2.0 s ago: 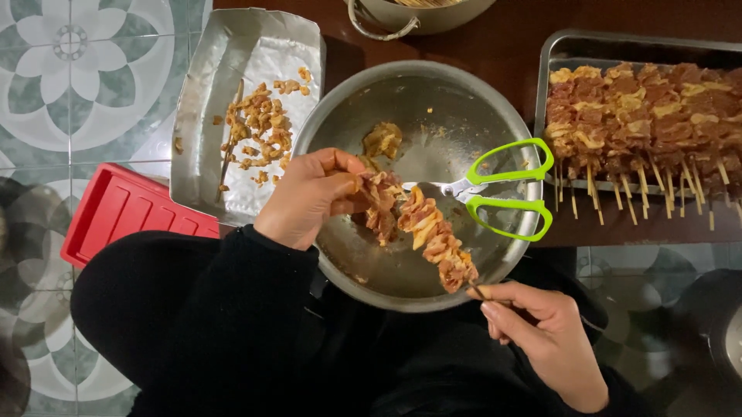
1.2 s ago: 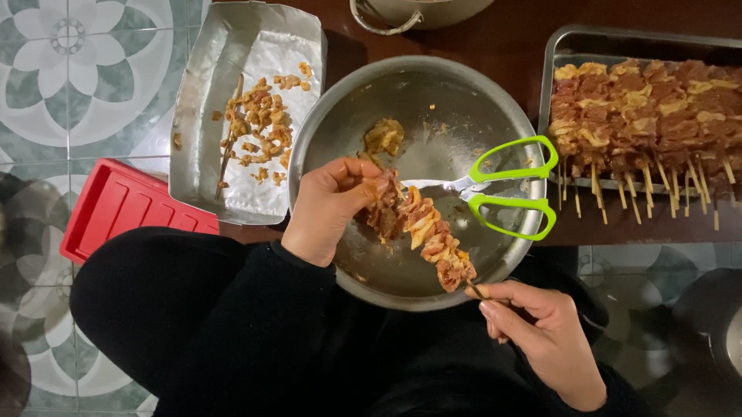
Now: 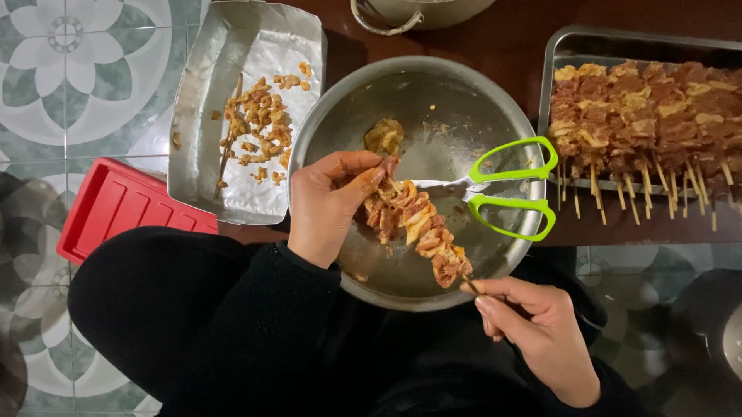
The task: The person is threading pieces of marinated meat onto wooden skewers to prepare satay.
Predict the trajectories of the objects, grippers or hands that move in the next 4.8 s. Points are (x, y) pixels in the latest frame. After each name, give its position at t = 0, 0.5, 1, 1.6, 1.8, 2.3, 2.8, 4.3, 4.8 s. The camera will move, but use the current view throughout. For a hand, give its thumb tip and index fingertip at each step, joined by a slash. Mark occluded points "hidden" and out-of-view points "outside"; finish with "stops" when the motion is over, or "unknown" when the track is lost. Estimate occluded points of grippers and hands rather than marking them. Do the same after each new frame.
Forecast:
wooden skewer loaded with marinated meat: (428, 233) (431, 226) (441, 224) (431, 230) (430, 228) (447, 212) (427, 218) (421, 221) (421, 230)
left hand: (376, 177)/(377, 165) (391, 183)/(397, 169) (373, 174)/(376, 168) (380, 186)/(390, 170) (386, 183)/(394, 172) (368, 179)/(368, 158) (363, 166)/(341, 142) (375, 168)/(380, 150) (363, 169)/(374, 141)
right hand: (485, 304)/(464, 295) (474, 302)/(461, 283) (501, 301)/(480, 289) (492, 304)/(472, 297) (487, 301)/(469, 295) (496, 289)/(476, 271) (478, 297)/(468, 285) (487, 307)/(470, 294) (492, 310)/(472, 292)

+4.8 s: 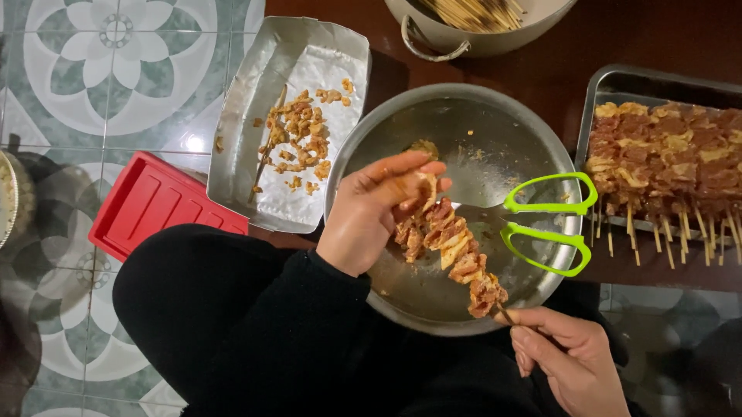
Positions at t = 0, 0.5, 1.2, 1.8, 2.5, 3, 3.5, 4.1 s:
wooden skewer loaded with marinated meat: (459, 251) (471, 240) (468, 239) (469, 235) (462, 224) (464, 222) (472, 211) (474, 205)
left hand: (410, 188)/(422, 160) (417, 204)/(426, 175) (424, 185)/(434, 171) (425, 185)/(438, 174) (432, 191)/(441, 172) (445, 207)/(448, 177) (468, 223)/(479, 192) (474, 242)/(486, 197)
right hand: (522, 338)/(503, 318) (524, 331)/(505, 311) (513, 329)/(499, 310) (521, 329)/(504, 310) (503, 308)/(487, 293) (495, 310)/(488, 293) (497, 299)/(490, 279) (495, 288)/(488, 274)

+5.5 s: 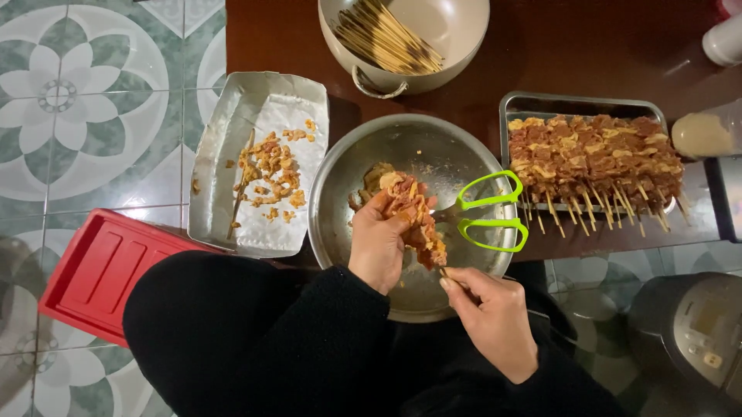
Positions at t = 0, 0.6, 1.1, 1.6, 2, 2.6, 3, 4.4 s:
wooden skewer loaded with marinated meat: (417, 222) (424, 223) (421, 231) (541, 156) (530, 156) stops
thin wooden skewer: hidden hidden hidden hidden hidden hidden (467, 55) (453, 254)
slice of marinated meat: hidden hidden hidden (386, 261) (386, 261) (386, 261) (386, 261) (383, 241)
left hand: (413, 216)/(411, 185) (379, 195)/(386, 179) (391, 195)/(392, 184) (403, 201)/(413, 190) (394, 209)/(401, 202) (368, 204)/(373, 196) (353, 194)/(358, 181) (392, 221)/(408, 214)
right hand: (447, 286)/(443, 276) (458, 289)/(449, 285) (459, 295)/(455, 292) (555, 197)/(558, 194) (532, 87)/(537, 85) (417, 52)/(425, 57) (460, 39)/(462, 43) (479, 283)/(466, 273)

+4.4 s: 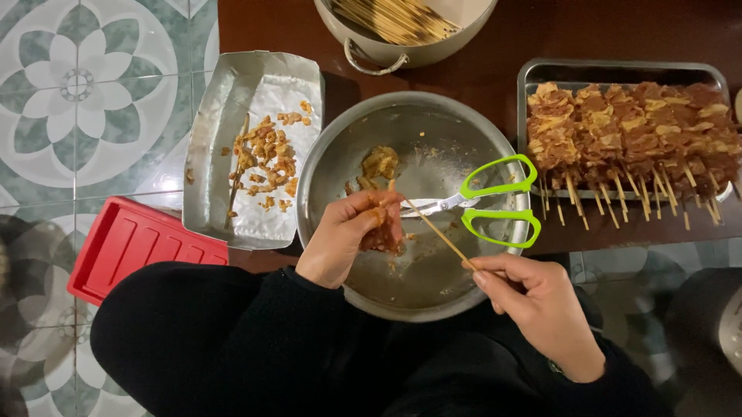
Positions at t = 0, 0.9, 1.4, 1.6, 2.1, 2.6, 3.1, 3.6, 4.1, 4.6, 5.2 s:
thin wooden skewer: (453, 248) (454, 258) (447, 257) (451, 252) (452, 260) (450, 263) (440, 266) (441, 268) (435, 271) (445, 269) (452, 270)
slice of marinated meat: (383, 229) (384, 213) (384, 214) (388, 210) (370, 198) (372, 196) (376, 198) (385, 200) (381, 196) (399, 213) (414, 220)
left hand: (382, 212)/(401, 204) (389, 211)/(395, 200) (383, 212)/(392, 202) (382, 201)/(394, 190) (341, 183)/(351, 174) (356, 198)/(358, 171) (370, 208)/(364, 172) (384, 212)/(371, 174) (378, 208)/(341, 159) (384, 214)/(380, 186) (401, 225)/(417, 211)
right hand: (480, 282)/(467, 270) (474, 283)/(459, 272) (470, 284)/(457, 275) (466, 276)/(454, 264) (471, 287)/(460, 272) (465, 288)/(455, 274) (453, 289)/(441, 278) (453, 287)/(437, 279) (440, 283)/(424, 277) (453, 289)/(451, 269) (462, 292)/(459, 276)

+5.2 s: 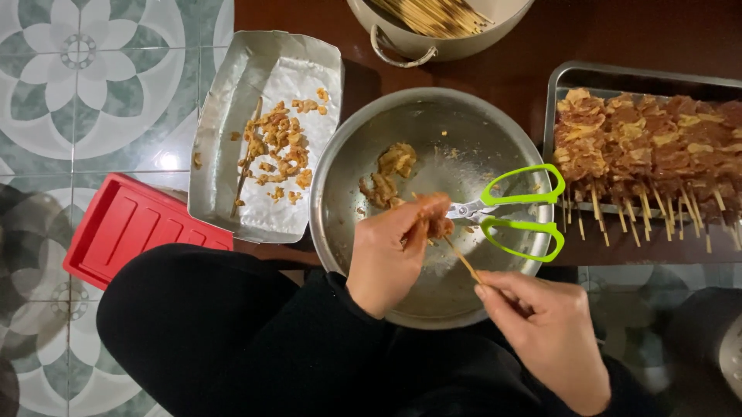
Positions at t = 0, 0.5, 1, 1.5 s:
thin wooden skewer: (473, 273) (489, 277) (481, 277) (464, 271)
slice of marinated meat: (432, 218) (429, 226) (434, 217) (423, 204)
left hand: (425, 224)/(444, 211) (412, 211)/(418, 190) (408, 219)/(423, 200) (410, 198)/(412, 189)
right hand: (483, 296)/(480, 280) (520, 304)/(501, 296) (493, 304)/(485, 286) (477, 297)/(464, 283)

